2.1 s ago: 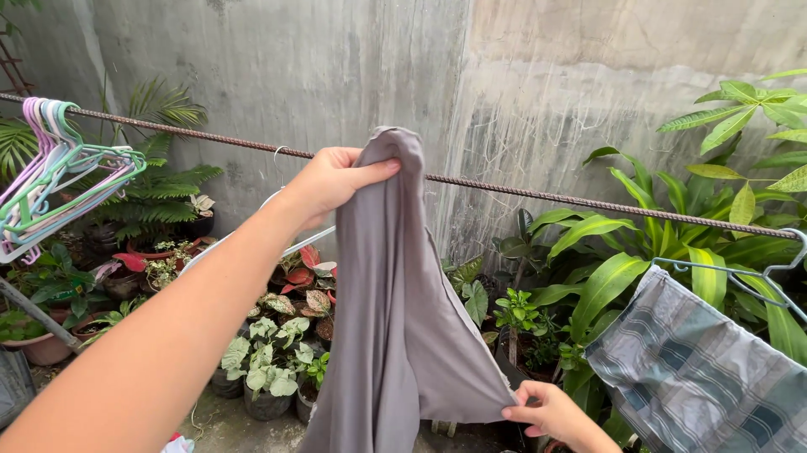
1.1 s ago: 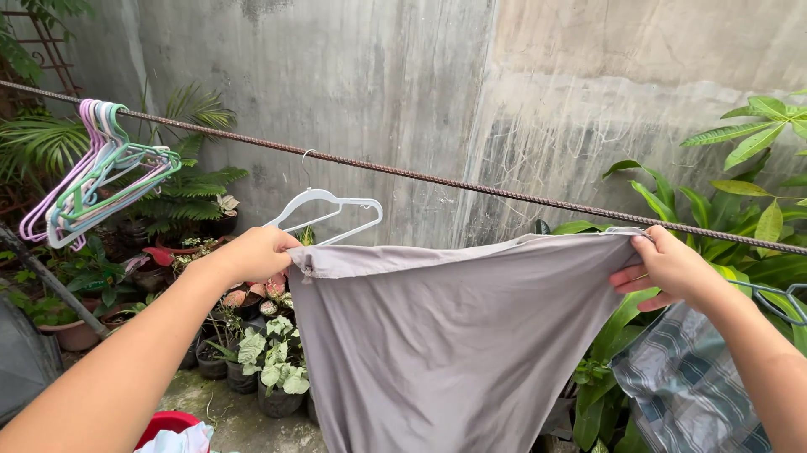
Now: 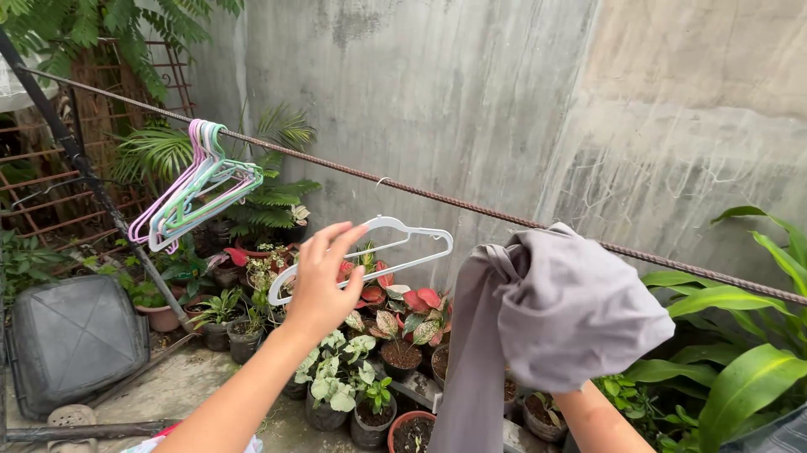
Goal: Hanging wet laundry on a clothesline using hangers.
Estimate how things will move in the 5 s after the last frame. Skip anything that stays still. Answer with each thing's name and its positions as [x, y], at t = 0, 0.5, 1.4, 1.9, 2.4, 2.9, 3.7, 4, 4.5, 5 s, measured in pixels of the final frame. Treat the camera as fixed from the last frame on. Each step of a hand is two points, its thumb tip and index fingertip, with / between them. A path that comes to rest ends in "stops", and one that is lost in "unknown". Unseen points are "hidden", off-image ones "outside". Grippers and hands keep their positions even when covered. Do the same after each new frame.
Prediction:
gray pillowcase: [549, 321] [433, 326] [386, 347] [421, 379] [359, 365] [358, 358] [362, 338] [380, 345] [371, 353] [372, 348]
white hanger with metal hook: [372, 249] [374, 250] [370, 260] [399, 272] [392, 279] [399, 276] [397, 261] [392, 262] [383, 262] [392, 262]
left hand: [365, 273]/[367, 234] [320, 282]/[309, 273] [327, 316]/[311, 315] [318, 351]/[344, 332] [311, 308]/[322, 309] [329, 327]/[332, 328] [315, 293]/[314, 295] [290, 291]/[289, 293] [285, 298]/[284, 299] [283, 313]/[276, 308]
right hand: [476, 312]/[494, 257] [442, 347]/[451, 314] [419, 332]/[431, 315] [419, 332]/[432, 325] [353, 328]/[382, 347] [372, 291]/[381, 303] [436, 324]/[436, 327] [474, 275]/[470, 290] [451, 294]/[449, 278] [471, 293]/[471, 283]

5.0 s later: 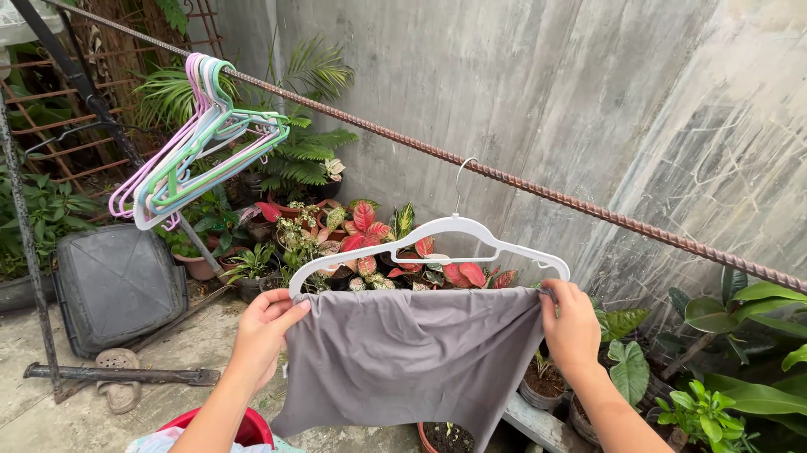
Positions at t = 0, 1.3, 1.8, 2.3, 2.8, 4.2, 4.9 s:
gray pillowcase: [410, 359] [428, 362] [410, 334] [376, 407] [366, 413] [375, 375] [398, 319]
white hanger with metal hook: [441, 252] [454, 245] [424, 287] [416, 296] [404, 287] [421, 249] [427, 253]
left hand: [301, 306]/[294, 297] [327, 334]/[328, 315] [372, 378]/[376, 357] [352, 388]/[350, 350] [310, 420]/[313, 398] [320, 298]/[330, 291] [330, 342]/[332, 334]
right hand: [543, 296]/[543, 283] [526, 296]/[555, 273] [385, 394]/[407, 375] [410, 322]/[415, 321] [366, 356]/[379, 332] [326, 289]/[332, 289] [343, 358]/[359, 354]

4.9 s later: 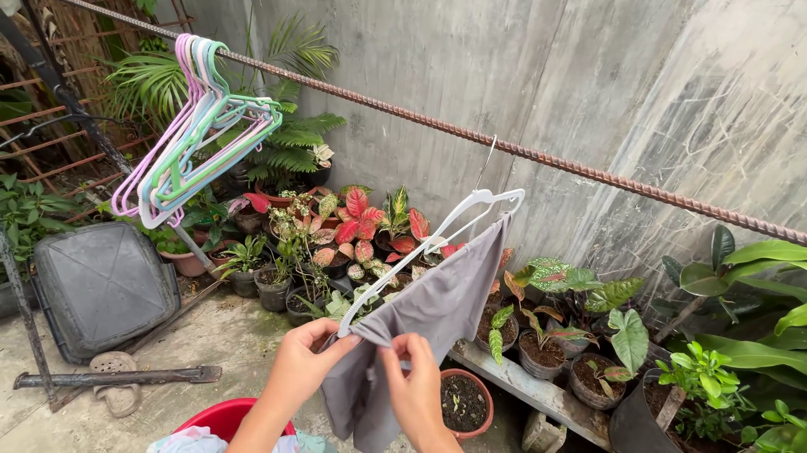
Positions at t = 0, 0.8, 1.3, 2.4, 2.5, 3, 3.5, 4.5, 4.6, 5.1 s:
gray pillowcase: [422, 315] [440, 355] [473, 331] [457, 345] [459, 344] [455, 373] [466, 341] [447, 361] [445, 354] [456, 339]
white hanger with metal hook: [448, 245] [466, 242] [471, 222] [456, 233] [454, 232] [458, 236] [459, 232] [463, 238] [457, 238] [483, 233]
left hand: [354, 341]/[354, 333] [347, 318]/[343, 302] [513, 275]/[519, 249] [489, 281]/[478, 279] [492, 280]/[480, 281] [498, 281]/[477, 292] [493, 278]/[469, 295] [479, 302]/[471, 281] [450, 277]/[450, 254] [416, 210]/[402, 194]
right hand: [369, 358]/[385, 352] [555, 268]/[554, 260] [553, 244]/[552, 252] [497, 290]/[493, 278] [500, 283]/[494, 274] [581, 307]/[586, 300] [588, 277]/[590, 279] [528, 302]/[520, 288] [525, 299]/[516, 288] [464, 248]/[467, 241]

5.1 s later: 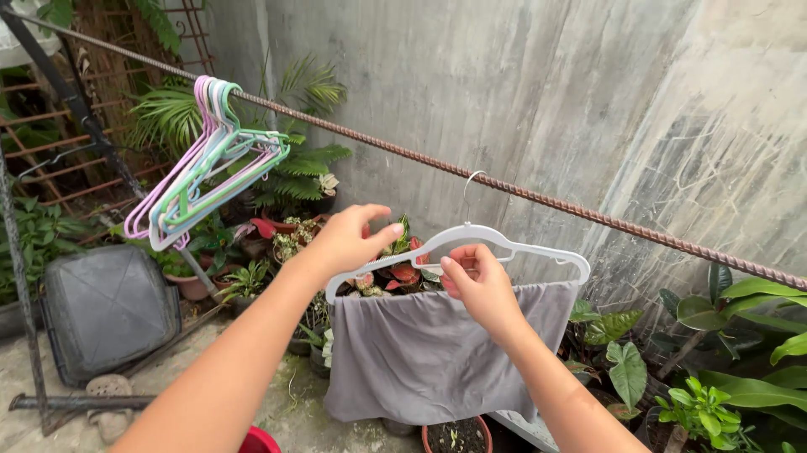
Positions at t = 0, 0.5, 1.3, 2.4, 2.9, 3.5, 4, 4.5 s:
gray pillowcase: [435, 355] [415, 355] [539, 451] outside outside outside outside outside
white hanger with metal hook: [464, 252] [477, 253] [649, 382] outside outside outside outside outside
left hand: [399, 228]/[387, 213] [446, 251]/[453, 248] [673, 355]/[689, 325] outside outside outside outside outside
right hand: [445, 266]/[450, 259] [457, 237]/[472, 241] [671, 313]/[653, 316] outside outside outside outside outside

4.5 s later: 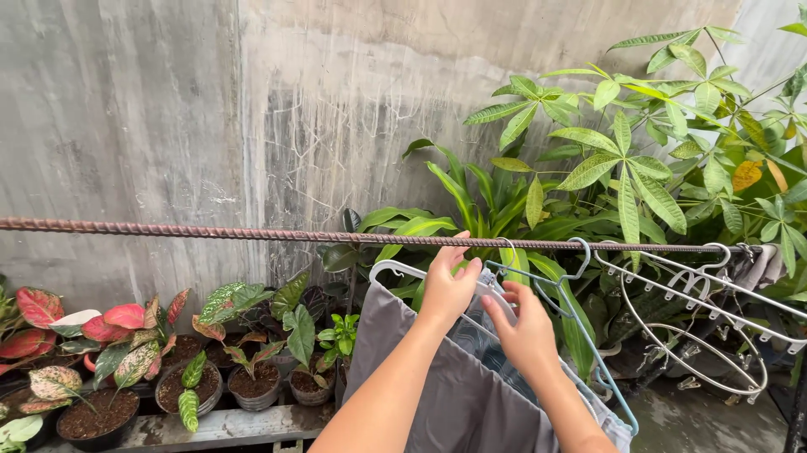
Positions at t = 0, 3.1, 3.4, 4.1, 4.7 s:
left hand: [479, 263]/[470, 234] outside outside unknown

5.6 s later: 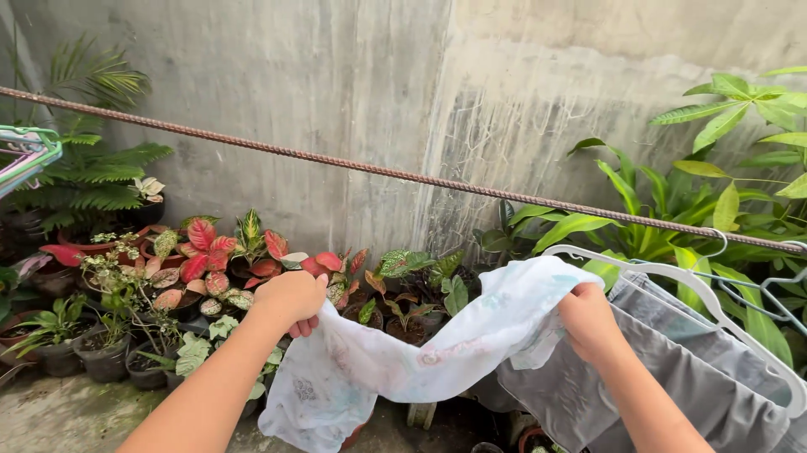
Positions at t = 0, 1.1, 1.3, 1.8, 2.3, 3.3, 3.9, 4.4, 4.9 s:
white floral pillowcase: [422, 359] [476, 349] [486, 345] [560, 345] [539, 340] [428, 337] [472, 353] [532, 342] [532, 320]
left hand: [323, 279]/[310, 323] [349, 272]/[357, 287] [379, 274]/[379, 281] [570, 309]/[539, 233] [488, 224]/[498, 223] [372, 117]/[380, 95] [346, 167]/[352, 157] [559, 150]/[542, 148] outside
right hand: [545, 288]/[537, 278] [614, 202]/[612, 206] [608, 168]/[605, 174] [590, 89]/[586, 88] [661, 172]/[655, 167] [556, 403]/[540, 373] [664, 217]/[677, 224] [681, 216]/[671, 187] unknown

